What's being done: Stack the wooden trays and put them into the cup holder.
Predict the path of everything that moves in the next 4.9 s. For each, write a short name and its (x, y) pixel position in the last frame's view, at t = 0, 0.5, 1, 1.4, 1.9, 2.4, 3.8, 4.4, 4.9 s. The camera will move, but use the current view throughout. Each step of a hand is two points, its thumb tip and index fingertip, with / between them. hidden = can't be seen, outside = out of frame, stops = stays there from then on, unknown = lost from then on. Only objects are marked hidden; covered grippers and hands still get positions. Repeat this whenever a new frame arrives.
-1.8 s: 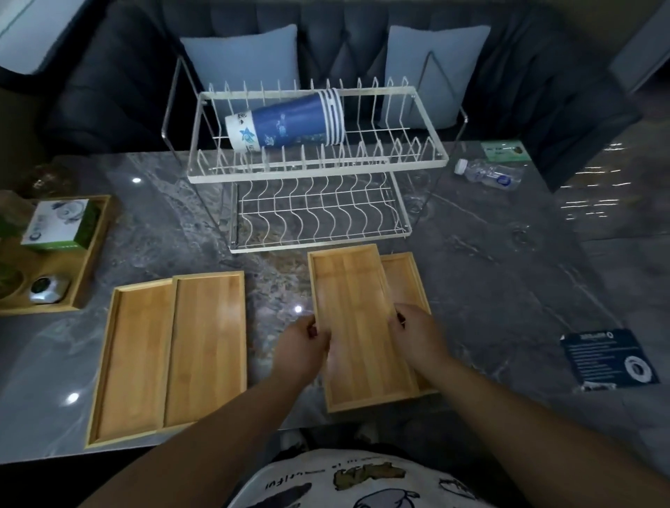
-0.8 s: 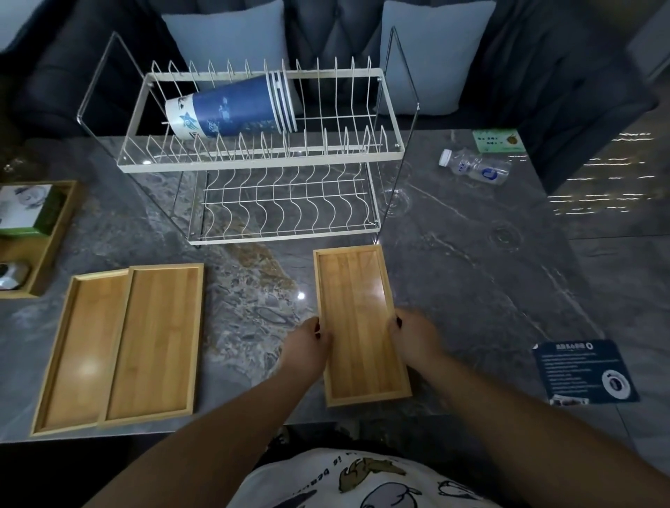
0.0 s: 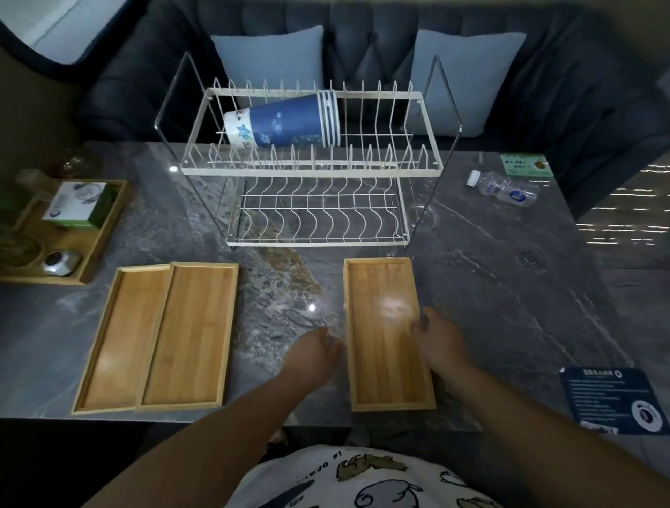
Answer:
wooden tray: (191, 333) (191, 333) (180, 334) (190, 334) (237, 368) (248, 368) (244, 345) (260, 343) (261, 342)
left hand: (336, 335)/(333, 340) (191, 342)/(185, 328) (155, 327)/(155, 337) (167, 324)/(171, 335) (212, 338)/(217, 352) (212, 369)/(210, 385) (211, 347)/(211, 328) (227, 344)/(233, 342) (228, 345)/(232, 340)
right hand: (415, 319)/(415, 326) (266, 324)/(273, 310) (218, 322)/(226, 328) (236, 317)/(235, 326) (252, 346)/(265, 342) (281, 335)/(293, 333) (274, 345)/(283, 324) (290, 334)/(285, 335) (290, 334)/(287, 334)

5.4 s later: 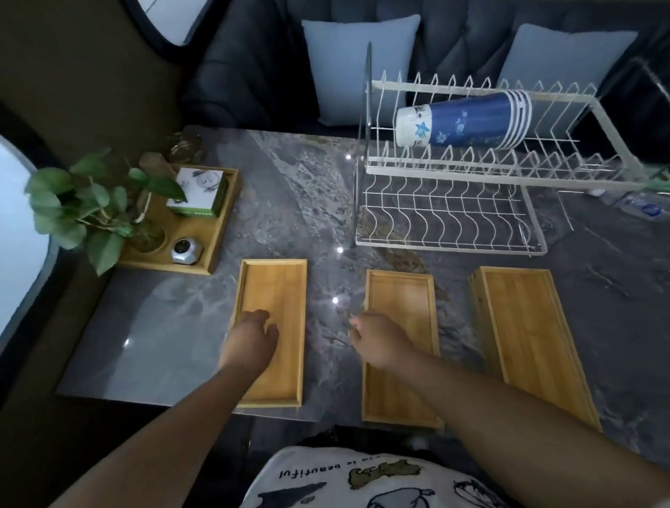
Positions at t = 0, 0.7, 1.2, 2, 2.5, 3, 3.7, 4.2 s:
wooden tray: (272, 330) (260, 330) (314, 328) (406, 346) (406, 345) (403, 345) (425, 337) (534, 339)
left hand: (271, 323)/(265, 313) (229, 334)/(231, 340) (281, 321)/(282, 317) (363, 339)/(363, 345) (365, 341)/(369, 347) (370, 351)/(366, 353) (380, 340)/(385, 333) (465, 340)/(475, 342)
right hand: (351, 326)/(352, 328) (290, 322)/(303, 308) (348, 321)/(342, 309) (429, 338)/(421, 328) (431, 339)/(423, 331) (422, 346)/(420, 350) (451, 332)/(439, 336) (541, 333)/(528, 338)

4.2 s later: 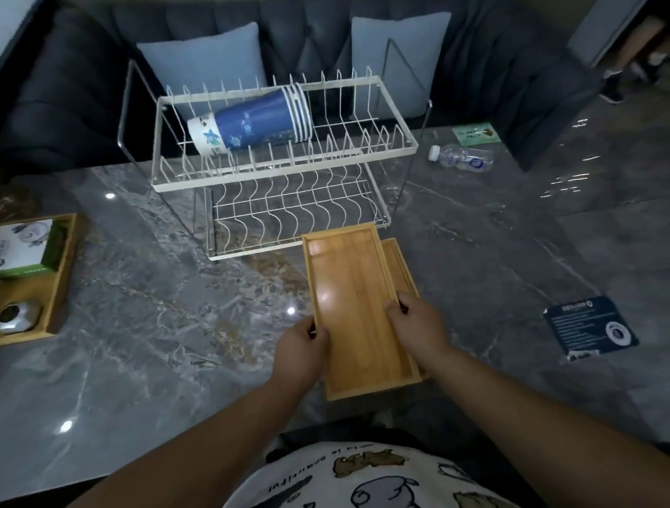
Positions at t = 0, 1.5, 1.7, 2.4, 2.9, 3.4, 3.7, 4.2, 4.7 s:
wooden tray: (401, 274) hidden hidden (418, 379) (421, 393) (337, 302) (316, 267) (312, 260) (308, 258)
wooden tray: hidden hidden hidden (414, 384) (418, 398) (338, 309) (318, 274) (314, 266) (310, 264)
wooden tray: hidden hidden hidden (417, 375) (420, 389) (336, 297) (315, 262) (311, 254) (307, 253)
wooden tray: (358, 309) (398, 302) (393, 302) (392, 299) (389, 306) (318, 226) (304, 202) (300, 200) (296, 198)
left hand: (322, 325)/(332, 324) (373, 322)/(373, 327) (384, 333)/(374, 330) (383, 339)/(375, 326) (384, 352)/(366, 338) (300, 268)/(302, 261) (283, 231)/(286, 228) (279, 220)/(275, 218) (275, 217)/(269, 219)
right hand: (388, 299)/(379, 307) (431, 312)/(427, 306) (419, 317)/(418, 318) (420, 319)/(416, 324) (425, 328)/(417, 323) (345, 246)/(342, 253) (326, 215)/(324, 224) (320, 205)/(322, 217) (316, 202)/(320, 214)

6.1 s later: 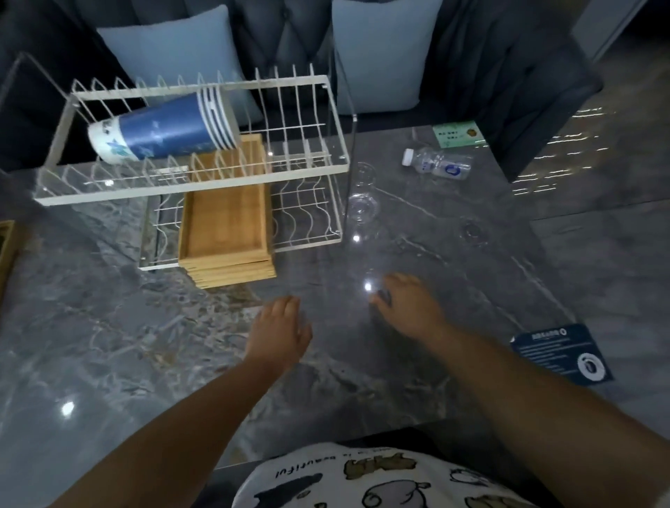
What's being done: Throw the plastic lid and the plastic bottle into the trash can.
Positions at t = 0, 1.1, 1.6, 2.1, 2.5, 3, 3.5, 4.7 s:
clear plastic lid: (361, 207) (367, 210) (392, 233) (394, 236) (394, 236) (394, 236) (390, 240) (391, 162)
clear plastic lid: (474, 234) (474, 234) (474, 234) (473, 231) (467, 231) (395, 234) (388, 239) (390, 161)
left hand: (308, 323)/(295, 299) (370, 284)/(349, 262) (369, 283)/(349, 261) (368, 285)/(348, 261) (372, 284)/(352, 259) (371, 284)/(352, 261) (371, 283)/(351, 260) (372, 286)/(352, 267)
right hand: (372, 295)/(383, 282) (383, 229)/(375, 217) (408, 253)/(405, 247) (469, 235)/(481, 217) (468, 227)/(479, 227) (395, 227)/(399, 224) (390, 231)/(398, 224) (396, 157)/(391, 152)

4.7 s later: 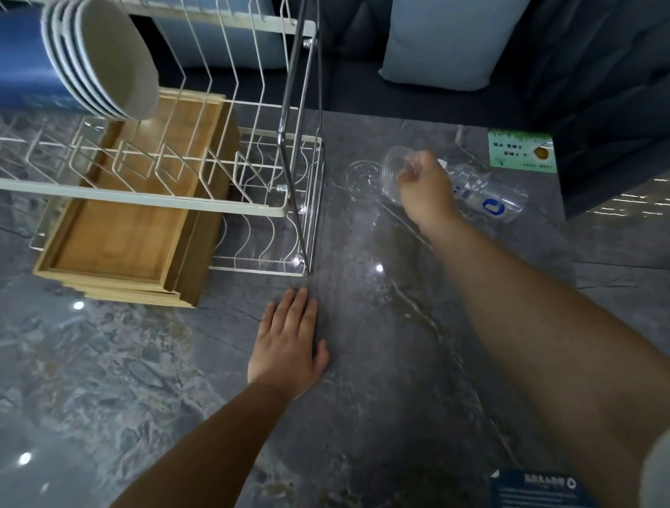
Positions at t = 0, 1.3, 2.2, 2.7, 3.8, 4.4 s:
clear plastic lid: (399, 176) (357, 188) (362, 192) (391, 227) (522, 320) (506, 358)
clear plastic lid: (400, 173) (357, 186) (362, 190) (391, 225) (523, 318) (507, 356)
clear plastic lid: (364, 179) (356, 190) (361, 193) (390, 228) (520, 320) (504, 358)
clear plastic bottle with white cap: (486, 196) (486, 196) (486, 196) (486, 196) (471, 207) (414, 290)
left hand: (323, 340)/(309, 304) (321, 343)/(307, 306) (320, 339)/(307, 305) (316, 336)/(304, 301) (492, 196)/(468, 179) (419, 307)/(419, 257)
right hand: (407, 171)/(405, 161) (349, 213)/(355, 171) (347, 211)/(366, 175) (378, 248)/(397, 210) (493, 329)/(527, 300) (481, 369)/(510, 334)

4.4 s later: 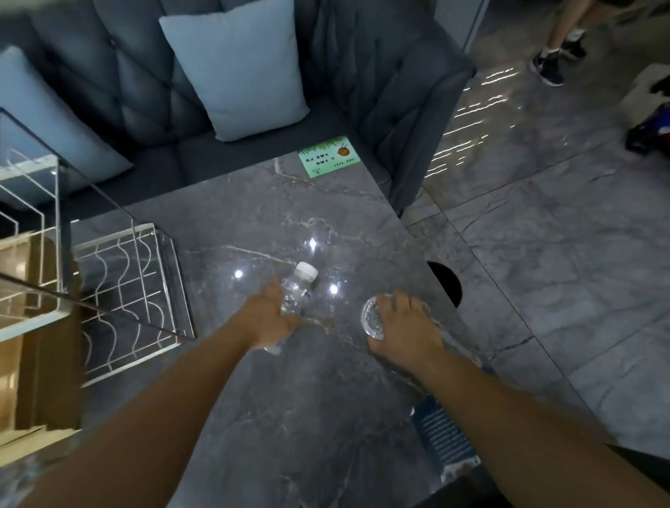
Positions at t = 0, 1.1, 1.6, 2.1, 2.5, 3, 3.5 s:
clear plastic lid: (378, 318) (518, 334) (550, 264) (472, 267) (462, 267) stops
clear plastic lid: (378, 316) (518, 333) (550, 263) (472, 266) (462, 267) stops
clear plastic lid: (377, 319) (516, 335) (550, 265) (472, 267) (462, 267) stops
clear plastic bottle with white cap: (290, 304) (451, 316) (477, 271) (445, 285) (447, 290) (456, 283) (465, 267)
left hand: (297, 315)/(283, 275) (467, 310)/(455, 311) (494, 270)/(469, 269) (454, 286)/(442, 287) (457, 290)/(444, 292) (465, 279)/(455, 287) (474, 286)/(459, 308)
right hand: (370, 337)/(382, 297) (498, 354)/(511, 308) (536, 287)/(532, 253) (465, 284)/(465, 260) (451, 301)/(455, 279) (527, 334)/(523, 332) (543, 337)/(552, 332)

